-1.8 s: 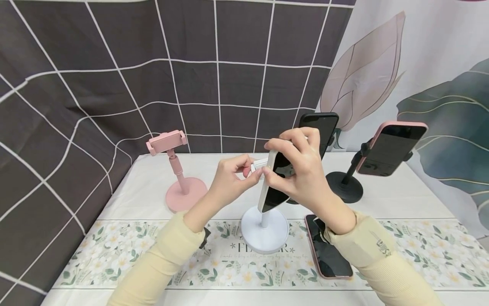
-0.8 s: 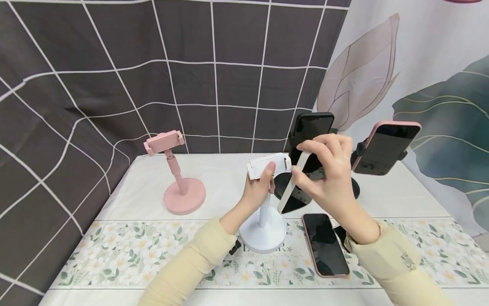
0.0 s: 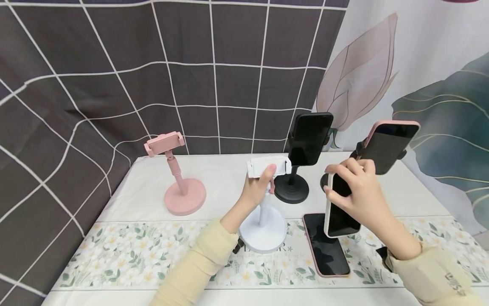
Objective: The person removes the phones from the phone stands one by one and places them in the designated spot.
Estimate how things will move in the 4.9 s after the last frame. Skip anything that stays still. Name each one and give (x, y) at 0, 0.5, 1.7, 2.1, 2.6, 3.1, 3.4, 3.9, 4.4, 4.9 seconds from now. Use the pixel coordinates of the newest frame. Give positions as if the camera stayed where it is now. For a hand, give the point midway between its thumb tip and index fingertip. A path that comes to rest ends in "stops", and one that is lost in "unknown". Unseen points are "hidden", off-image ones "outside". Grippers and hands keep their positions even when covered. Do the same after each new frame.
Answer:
phone in white case: hidden (355, 216) (359, 236) (358, 236) (355, 237) (355, 241) (357, 244) (357, 243) (358, 243) (355, 249)
white phone stand: (264, 207) (265, 205) (265, 207) (266, 208) (264, 208) (264, 208) (263, 208) (264, 209) (264, 209) (255, 196)
left hand: (278, 173) (277, 174) (279, 172) (278, 173) (278, 169) (279, 169) (278, 169) (278, 170) (280, 170) (265, 157)
right hand: (332, 178) (337, 194) (342, 212) (342, 211) (340, 212) (340, 218) (341, 219) (340, 219) (341, 216) (333, 206)

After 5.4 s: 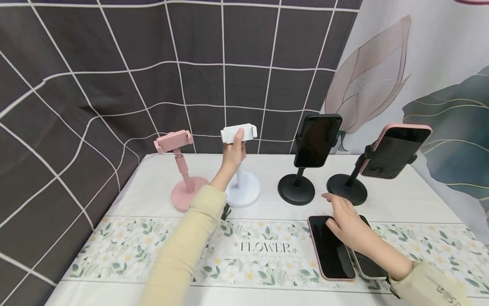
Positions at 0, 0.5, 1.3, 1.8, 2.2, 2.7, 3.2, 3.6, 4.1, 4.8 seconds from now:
white phone stand: (240, 169) (238, 167) (234, 160) stops
phone in black case: (316, 140) (316, 140) (316, 140) (320, 140) (314, 141) (299, 156) (283, 181) (275, 182) stops
black phone stand: (300, 173) (300, 173) (300, 173) (302, 177) (300, 178) (287, 195) (273, 214) (266, 216) (264, 216) (262, 216)
left hand: (246, 137) (244, 132) (293, 136) (304, 129) (300, 128) (285, 143) (269, 168) (262, 170) (260, 173) (251, 177)
right hand: (331, 207) (325, 192) (349, 120) (337, 126) (332, 127) (322, 143) (306, 164) (296, 167) (294, 167) (302, 157)

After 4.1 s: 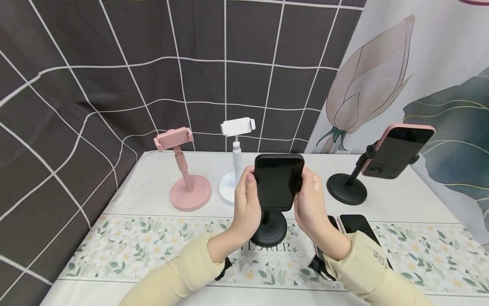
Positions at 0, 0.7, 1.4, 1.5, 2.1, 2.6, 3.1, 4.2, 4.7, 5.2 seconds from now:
left hand: (263, 173) (254, 177) (264, 176) (262, 177) (259, 183) (258, 182) (255, 183) (251, 187) stops
right hand: (297, 167) (306, 156) (258, 160) (257, 160) (259, 160) (259, 162) (259, 162) (259, 165) (261, 166) (263, 167)

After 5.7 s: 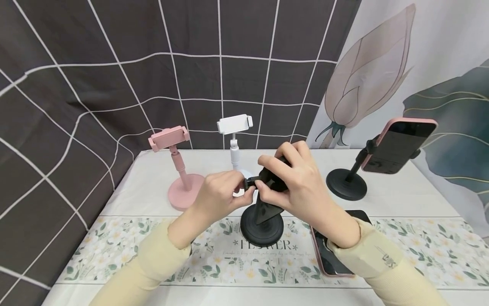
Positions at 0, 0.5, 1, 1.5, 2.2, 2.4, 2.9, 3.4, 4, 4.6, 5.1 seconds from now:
phone in black case: (272, 189) (270, 189) (269, 192) (271, 198) (278, 209) (281, 209) (292, 214) (335, 197) (358, 205) (382, 223) (394, 233)
black phone stand: (259, 217) (257, 213) (257, 212) (259, 210) (262, 208) (260, 208) (262, 211) (267, 210) stops
left hand: (248, 187) (249, 186) (253, 180) (261, 174) (273, 175) (274, 175) (278, 171) stops
right hand: (263, 170) (262, 171) (264, 173) (270, 174) (296, 178) (303, 175) (315, 172) (357, 160) (351, 172) (362, 191) (371, 202)

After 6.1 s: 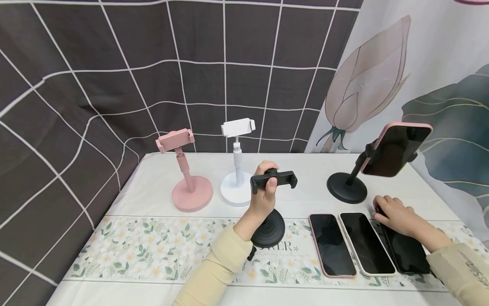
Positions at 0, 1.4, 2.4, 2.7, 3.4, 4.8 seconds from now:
phone in black case: (403, 247) (395, 245) (393, 234) stops
black phone stand: (270, 211) (269, 210) (269, 199) (284, 180) (292, 170) (292, 166)
left hand: (279, 174) (279, 174) (277, 191) (292, 174) (298, 166) (284, 180)
right hand: (381, 213) (379, 209) (346, 223) (344, 225) (341, 226) (399, 130)

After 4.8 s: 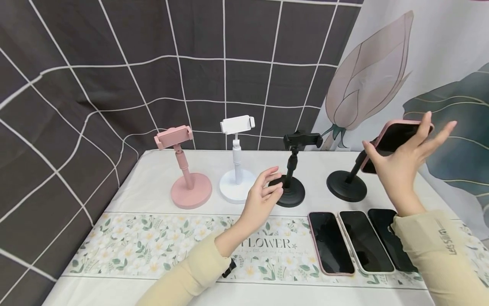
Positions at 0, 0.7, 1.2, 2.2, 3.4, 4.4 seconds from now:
phone in pink case: (393, 140) (395, 147) (397, 147) (386, 154) (286, 206) (286, 208)
black phone stand: (355, 168) (355, 168) (358, 178) (343, 188) (269, 236) (265, 238)
left hand: (284, 178) (326, 179) (381, 141) (360, 151) (266, 206) (265, 213)
right hand: (400, 129) (434, 129) (425, 135) (409, 148) (305, 193) (310, 192)

